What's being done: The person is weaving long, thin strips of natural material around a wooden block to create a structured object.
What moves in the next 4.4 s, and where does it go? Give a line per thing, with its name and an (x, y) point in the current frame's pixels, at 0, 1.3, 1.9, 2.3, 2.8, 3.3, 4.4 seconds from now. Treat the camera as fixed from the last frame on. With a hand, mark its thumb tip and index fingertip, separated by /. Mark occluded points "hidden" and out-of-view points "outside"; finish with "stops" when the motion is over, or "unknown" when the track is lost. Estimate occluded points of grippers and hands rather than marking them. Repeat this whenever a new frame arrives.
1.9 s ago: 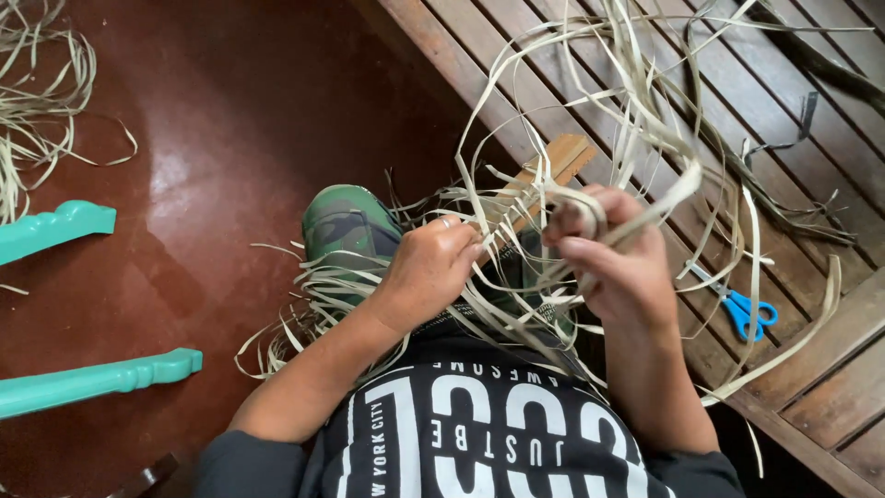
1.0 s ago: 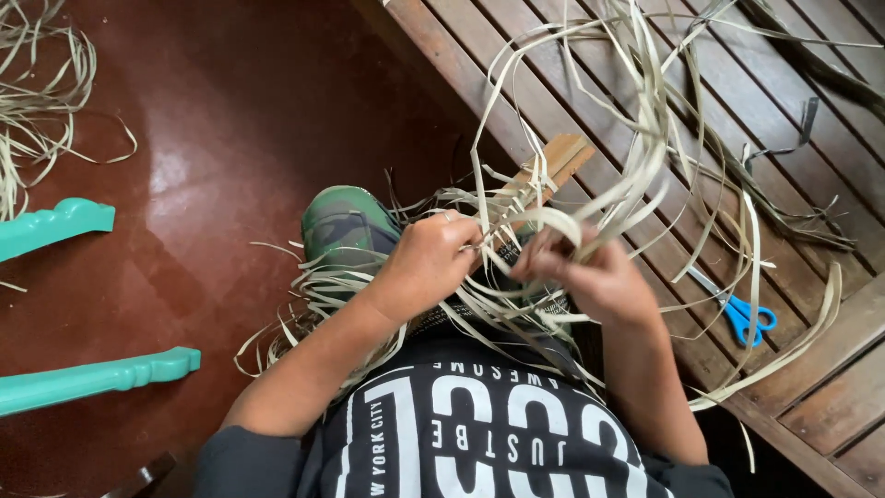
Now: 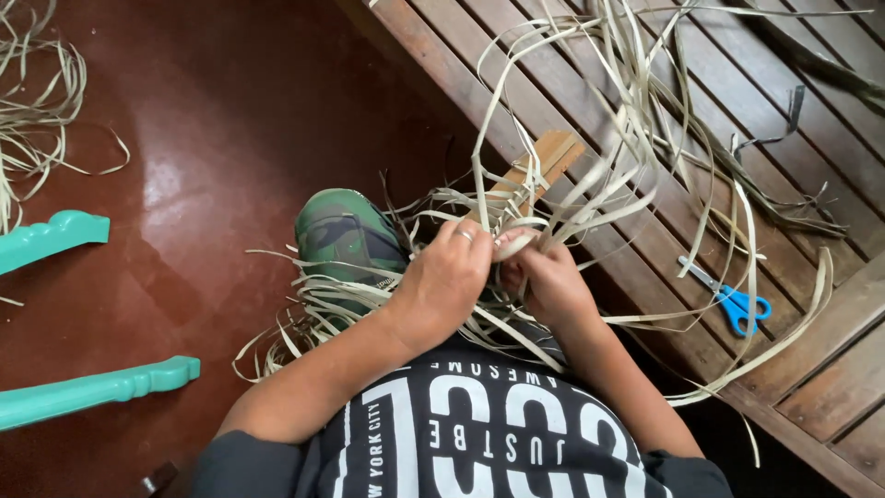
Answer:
wooden slat with woven strips: (481, 228) (485, 224) (487, 227) (486, 226) (488, 227) (471, 241) (465, 239)
bunch of long pale leaf strips: (619, 159) (614, 154) (612, 161) (652, 158) (644, 168) hidden (622, 107)
left hand: (484, 246)/(480, 255) (480, 239)/(470, 244) (479, 233)/(470, 234) (485, 232)/(476, 237) (491, 230)/(479, 230) unknown
right hand: (505, 251)/(498, 250) (483, 300)/(486, 285) (477, 258)/(479, 251) (580, 247)/(588, 208) (476, 291)/(492, 264) (496, 325)/(501, 324) (532, 269)/(546, 279)

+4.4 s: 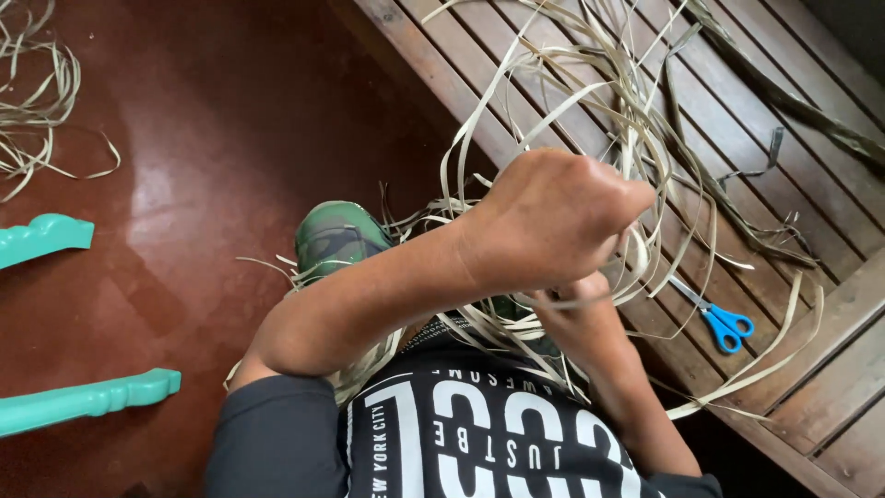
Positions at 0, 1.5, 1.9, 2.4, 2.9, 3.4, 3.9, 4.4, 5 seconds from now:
wooden slat with woven strips: (467, 252) (457, 255) (454, 256) (454, 256) (451, 260) (463, 257) stops
left hand: (589, 206)/(597, 229) (439, 268)/(444, 275) (441, 256)/(443, 267) (432, 264)/(431, 267) (381, 297)/(385, 281) (485, 241)/(473, 229) (481, 266)/(483, 261) (454, 246)/(463, 249) (468, 237)/(476, 228)
right hand: (534, 281)/(547, 291) (474, 253)/(460, 239) (473, 256)/(466, 241) (474, 261)/(470, 249) (476, 256)/(475, 244) (490, 247)/(487, 234) (479, 228)/(488, 231) (478, 239)/(479, 231) (485, 235)/(487, 233)

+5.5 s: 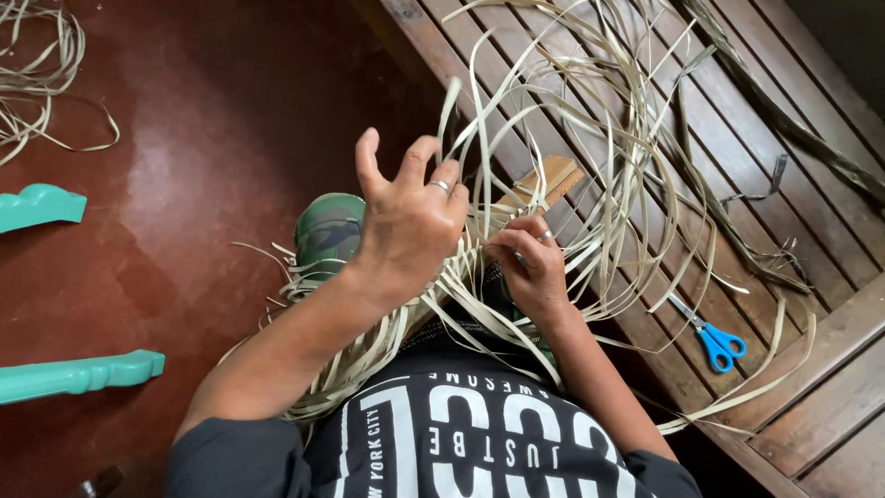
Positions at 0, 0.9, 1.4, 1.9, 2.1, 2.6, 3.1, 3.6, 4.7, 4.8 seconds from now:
bunch of long pale leaf strips: (633, 145) (627, 151) (628, 150) (629, 149) (635, 153) (635, 156) (638, 156) (638, 158) stops
left hand: (453, 193)/(455, 204) (297, 101)/(315, 117) (473, 266)/(448, 258) (464, 269)/(457, 283) (464, 269)/(456, 283) (461, 267)/(453, 277) (463, 268)/(452, 279) (467, 271)/(460, 278) (469, 260)/(454, 272) (471, 264)/(457, 275)
right hand: (490, 241)/(490, 239) (488, 253)/(488, 250) (482, 250)/(478, 248) (502, 226)/(515, 187) (502, 243)/(507, 235) (497, 270)/(508, 260) (503, 262)/(508, 264) (478, 267)/(492, 259) (525, 303)/(526, 300) (516, 289)/(514, 288)

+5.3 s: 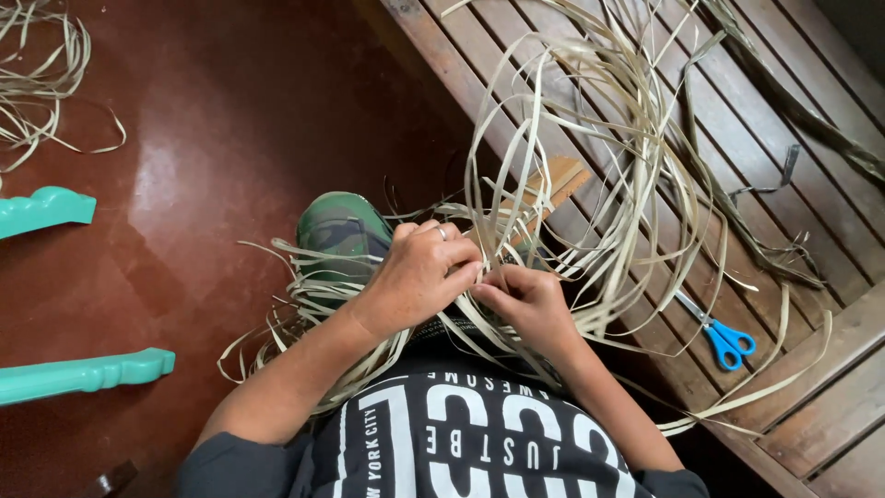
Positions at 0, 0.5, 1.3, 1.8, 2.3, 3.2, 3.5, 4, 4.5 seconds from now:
wooden slat with woven strips: (473, 255) (474, 252) (481, 251) (482, 250) (483, 246) (486, 246) (487, 248) (486, 240) (483, 239)
bunch of long pale leaf strips: (642, 152) (642, 150) (638, 169) (638, 169) (639, 164) (630, 163) (631, 175) (641, 154) (632, 152)
left hand: (478, 265)/(470, 273) (473, 259)/(464, 263) (480, 257)/(477, 258) (484, 250)/(473, 262) (487, 247)/(484, 252) (483, 244)/(476, 257) (487, 243)/(473, 252) (490, 236)/(474, 251) (487, 246)/(483, 247)
right hand: (471, 292)/(481, 298) (573, 260)/(581, 246) (481, 307)/(492, 300) (479, 287)/(485, 286) (552, 266)/(576, 255) (518, 283)/(538, 289) (477, 280)/(483, 276) (539, 253)/(562, 246) (519, 238)/(528, 240)

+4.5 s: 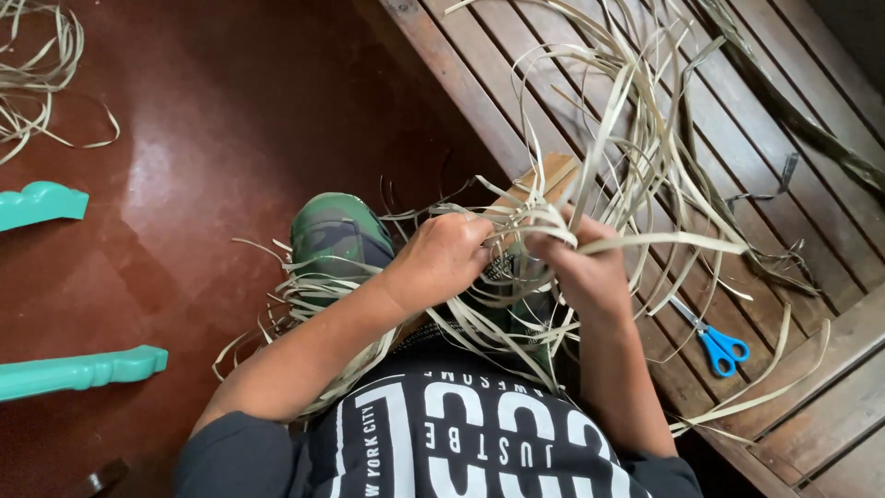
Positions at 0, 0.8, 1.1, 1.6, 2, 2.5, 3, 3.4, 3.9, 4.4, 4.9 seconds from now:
wooden slat with woven strips: (478, 243) (481, 249) (479, 248) (478, 247) (480, 245) (479, 247) (457, 256) (454, 250) (446, 256) (460, 248) (453, 258)
bunch of long pale leaf strips: (629, 159) (626, 186) (632, 184) (629, 171) (649, 210) (645, 242) (621, 235) (606, 138) (690, 157) (464, 130) (466, 146)
left hand: (482, 250)/(478, 251) (481, 245)/(473, 255) (482, 248)/(476, 256) (478, 244)/(482, 252) (487, 243)/(484, 247) (489, 241)/(482, 247) (504, 154)/(521, 164) (541, 26)/(558, 15) (681, 149)/(687, 138) outside (439, 242)/(460, 239)
right hand: (514, 244)/(523, 245) (496, 279)/(505, 278) (481, 286)/(501, 285) (537, 237)/(542, 254) (545, 300)/(558, 254) (497, 325)/(482, 301) (515, 324)/(487, 289) (516, 322)/(496, 336) (539, 275)/(541, 228) (600, 279)/(588, 271) (508, 239)/(515, 182)

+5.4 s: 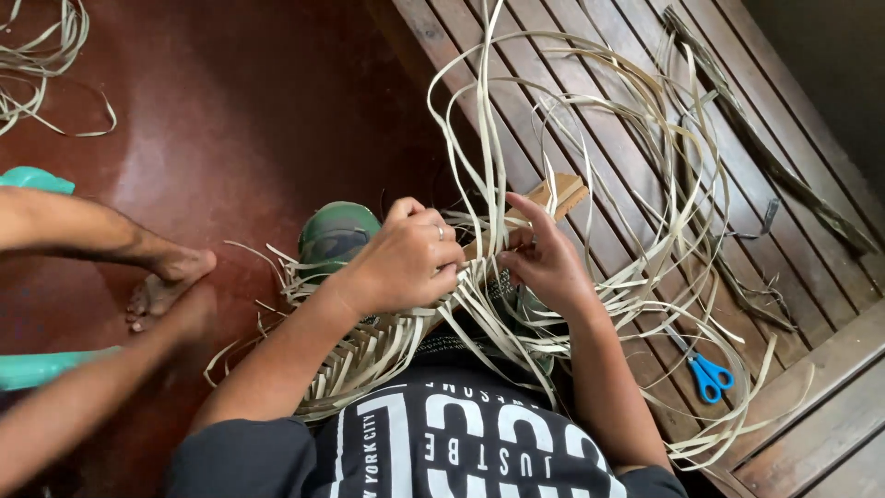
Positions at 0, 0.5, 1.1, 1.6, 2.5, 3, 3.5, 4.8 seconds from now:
left hand: (455, 266)/(444, 271) (461, 238)/(475, 240) (495, 259)/(490, 252) (473, 224)/(483, 229) (334, 164)/(304, 97) (511, 249)/(513, 252) (400, 178)/(398, 181) (486, 259)/(474, 269)
right hand: (504, 261)/(512, 195) (527, 238)/(535, 173) (516, 247)/(511, 244) (512, 249)/(515, 248) (506, 253)/(509, 245) (518, 252)/(516, 249) (512, 258)/(510, 258) (494, 243)/(501, 241)

